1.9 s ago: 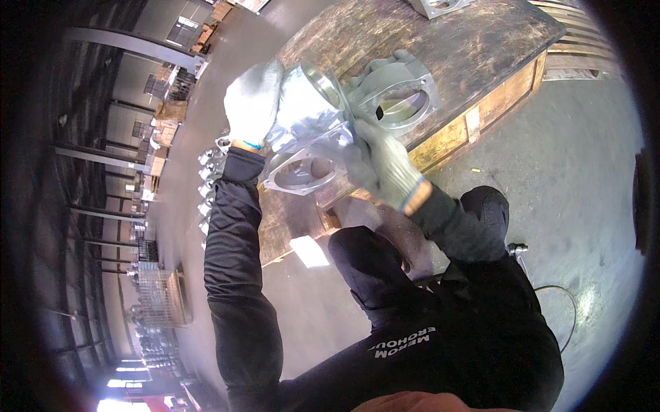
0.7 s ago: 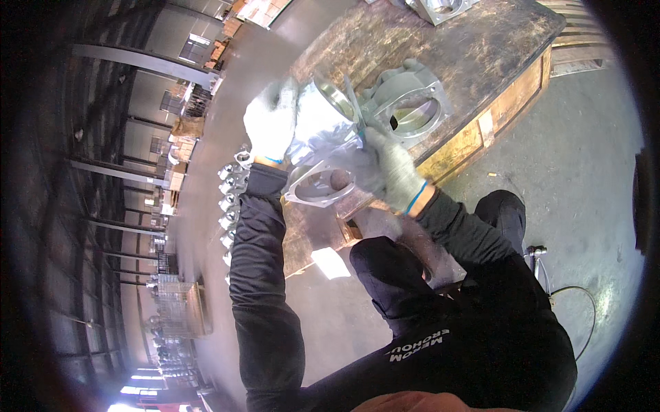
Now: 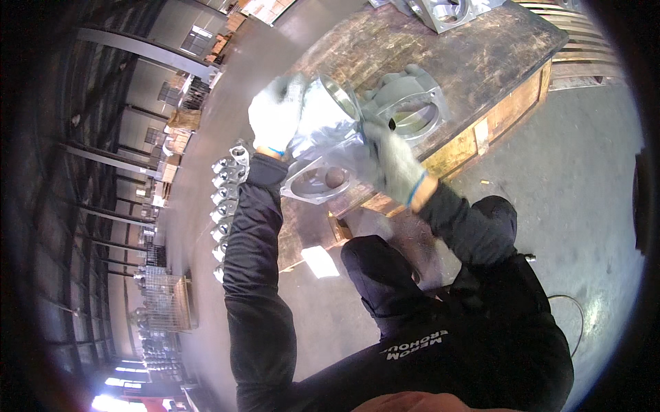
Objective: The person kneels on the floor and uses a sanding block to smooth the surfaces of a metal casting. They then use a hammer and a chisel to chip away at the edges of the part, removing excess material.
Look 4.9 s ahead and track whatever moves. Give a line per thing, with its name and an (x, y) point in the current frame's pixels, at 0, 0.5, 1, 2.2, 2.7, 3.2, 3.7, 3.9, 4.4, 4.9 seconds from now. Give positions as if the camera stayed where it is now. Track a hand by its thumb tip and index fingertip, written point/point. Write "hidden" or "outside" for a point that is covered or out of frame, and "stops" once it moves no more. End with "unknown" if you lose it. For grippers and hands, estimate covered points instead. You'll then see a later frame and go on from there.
large silver metal casting: (340, 137) (342, 137) (343, 138) (348, 135) (349, 134) (355, 129) (352, 129) (356, 133) stops
flat metal hand file: (361, 122) (363, 122) (349, 97) (365, 115) (364, 89) (347, 84) (321, 64) (348, 84) (552, 192) (532, 254)
left hand: (300, 80)/(293, 83) (300, 79)/(295, 83) (300, 78)/(295, 79) (305, 75)/(296, 76) (302, 72)/(303, 86) (292, 71)/(280, 63) (288, 71)/(280, 62) (286, 73)/(277, 65) (261, 144)/(255, 132) (271, 184)/(280, 170)
right hand: (369, 130)/(354, 141) (382, 144)/(373, 136) (372, 124)/(361, 114) (373, 166)/(377, 143) (365, 155)/(376, 125) (381, 143)/(371, 115) (356, 94)/(344, 77) (371, 99)/(361, 87) (540, 213)/(540, 212) (526, 273)/(532, 272)

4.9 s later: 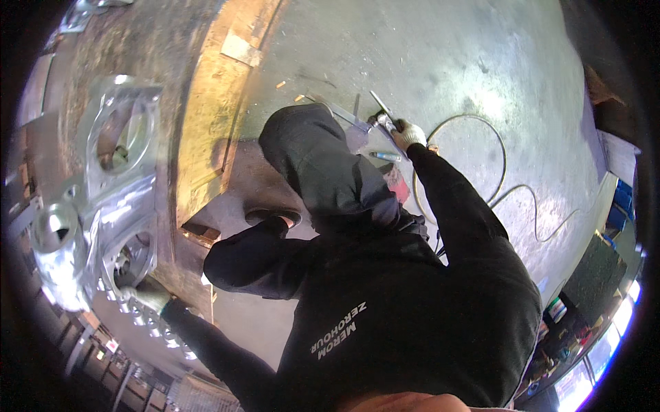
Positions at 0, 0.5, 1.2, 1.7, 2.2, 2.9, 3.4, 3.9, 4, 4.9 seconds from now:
large silver metal casting: (103, 211) (103, 211) (103, 211) (103, 211) (103, 211) (104, 198) (112, 197) (109, 201) (106, 199) (107, 190)
maroon sanding pad: (396, 183) (383, 189) (365, 49) (197, 228) (211, 253) (140, 254) (149, 275) (157, 278) (144, 275) (160, 253)
left hand: (121, 292)/(115, 270) (120, 298)/(118, 277) (227, 215)/(185, 214) (246, 206)/(213, 201) (228, 215)/(214, 209) (104, 275)/(94, 281) (101, 275)/(96, 264) (103, 271)/(96, 266) (101, 272)/(96, 267) (152, 233)/(151, 219)
right hand: (392, 130)/(398, 122) (385, 192)/(408, 174) (402, 39)/(398, 28) (212, 201)/(209, 188) (241, 231)/(186, 201) (170, 225)/(153, 221) (136, 252)/(144, 250) (149, 254)/(152, 248) (131, 242)/(138, 257) (103, 191)/(99, 144)

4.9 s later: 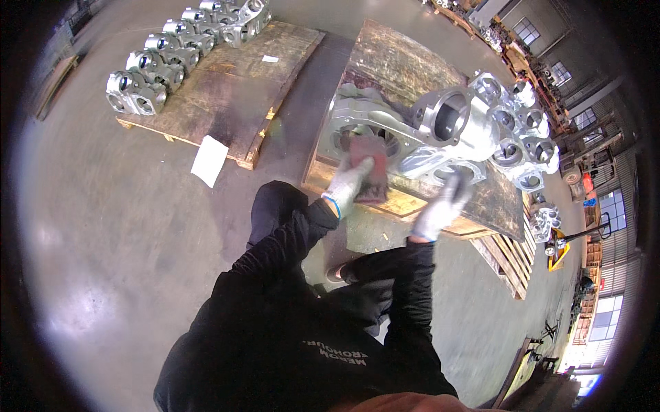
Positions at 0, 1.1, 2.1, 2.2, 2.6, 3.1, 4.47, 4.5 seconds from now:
maroon sanding pad: (368, 167) (386, 139) (407, 213) (426, 214) (434, 198) (443, 180) (427, 174) (427, 174)
left hand: (370, 156)/(366, 150) (390, 141)/(389, 132) (412, 212)/(404, 204) (418, 214)/(405, 199) (497, 194)/(511, 186) (483, 153)/(482, 145) (464, 139)/(466, 129) (465, 138)/(467, 128)
right hand: (455, 175)/(464, 171) (494, 136)/(501, 115) (418, 221)/(400, 207) (431, 220)/(422, 205) (446, 197)/(452, 186) (432, 194)/(439, 186) (421, 172)/(426, 167) (422, 172)/(426, 167)

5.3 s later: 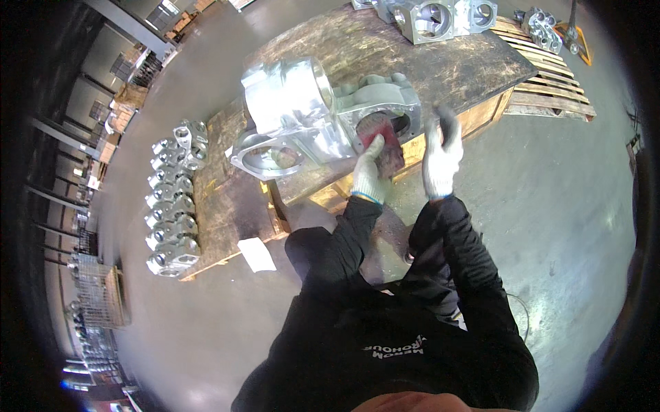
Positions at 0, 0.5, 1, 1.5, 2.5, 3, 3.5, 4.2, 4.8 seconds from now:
large silver metal casting: (318, 126) (313, 126) (324, 127) (322, 122) (319, 121) (322, 121) (309, 112) (312, 111) (316, 107)
maroon sanding pad: (379, 142) (394, 127) (407, 124) (400, 131) (447, 147) (436, 123) (381, 166) (378, 156) (398, 141)
left hand: (379, 134)/(385, 134) (396, 117)/(389, 112) (402, 138)/(397, 135) (396, 123)/(393, 116) (415, 155)/(382, 136) (253, 85)/(259, 84) (216, 66)/(212, 68) (242, 51)/(229, 52) (245, 51)/(233, 51)
right hand: (428, 121)/(439, 109) (383, 74)/(390, 60) (386, 79)/(394, 64) (390, 77)/(399, 71) (455, 148)/(443, 141) (423, 122)/(427, 114) (381, 181)/(383, 154) (379, 167)/(375, 166) (409, 138)/(400, 140)

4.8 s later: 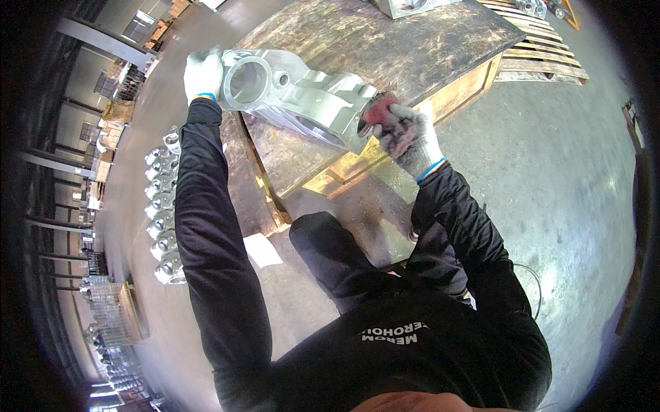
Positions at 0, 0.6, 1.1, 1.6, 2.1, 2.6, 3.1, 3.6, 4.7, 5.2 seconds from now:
large silver metal casting: (299, 95) (301, 95) (304, 92) (299, 89) (303, 100) (299, 92) (297, 95) (293, 117) (290, 124) (289, 124)
maroon sanding pad: (386, 118) (382, 115) (382, 106) (251, 104) (252, 94) (289, 95) (349, 74) (350, 96) (372, 137) (353, 126)
left hand: (218, 49)/(206, 51) (219, 54)/(210, 48) (225, 44)/(211, 51) (228, 42)/(216, 52) (227, 45)/(212, 53) (225, 47)/(213, 53) (224, 46)/(209, 52) (215, 62)/(214, 58) (209, 62)/(211, 60) (210, 63)/(211, 61)
right hand: (398, 114)/(388, 117) (397, 127)/(375, 117) (393, 123)/(389, 92) (277, 107)/(268, 94) (298, 103)/(272, 92) (328, 102)/(306, 87) (360, 78)/(361, 77) (362, 102)/(355, 93) (378, 144)/(373, 146) (365, 140)/(356, 114)

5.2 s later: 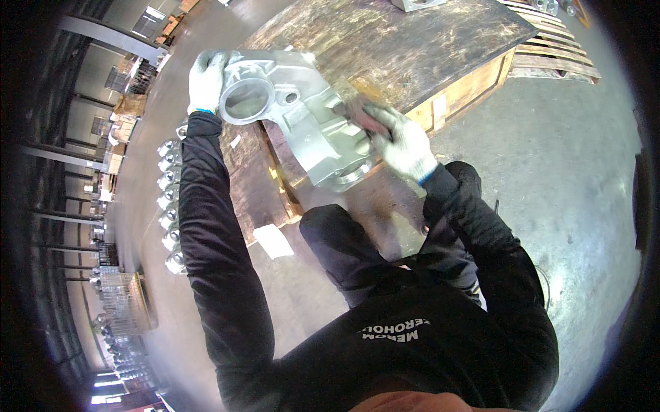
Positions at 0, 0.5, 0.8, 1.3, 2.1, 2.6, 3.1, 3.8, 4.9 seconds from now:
large silver metal casting: (302, 115) (301, 115) (300, 116) (300, 112) (303, 108) (319, 106) (308, 110) (282, 95) (272, 84)
maroon sanding pad: (366, 116) (331, 36) (302, 45) (306, 45) (309, 49) (509, 178) (473, 189) (342, 221) hidden
left hand: (223, 55)/(224, 53) (221, 61)/(223, 56) (220, 62)/(222, 57) (219, 62)/(223, 56) (232, 56)/(231, 52) (243, 35)/(238, 40) (236, 44)/(235, 41) (276, 73)/(280, 77) (269, 64)/(278, 69)
right hand: (378, 131)/(370, 105) (333, 39)/(337, 39) (308, 51)/(308, 45) (311, 45)/(315, 49) (315, 48)/(327, 49) (508, 159)/(509, 158) (490, 144)/(496, 132) (333, 92)/(333, 114) (300, 84)/(301, 90)

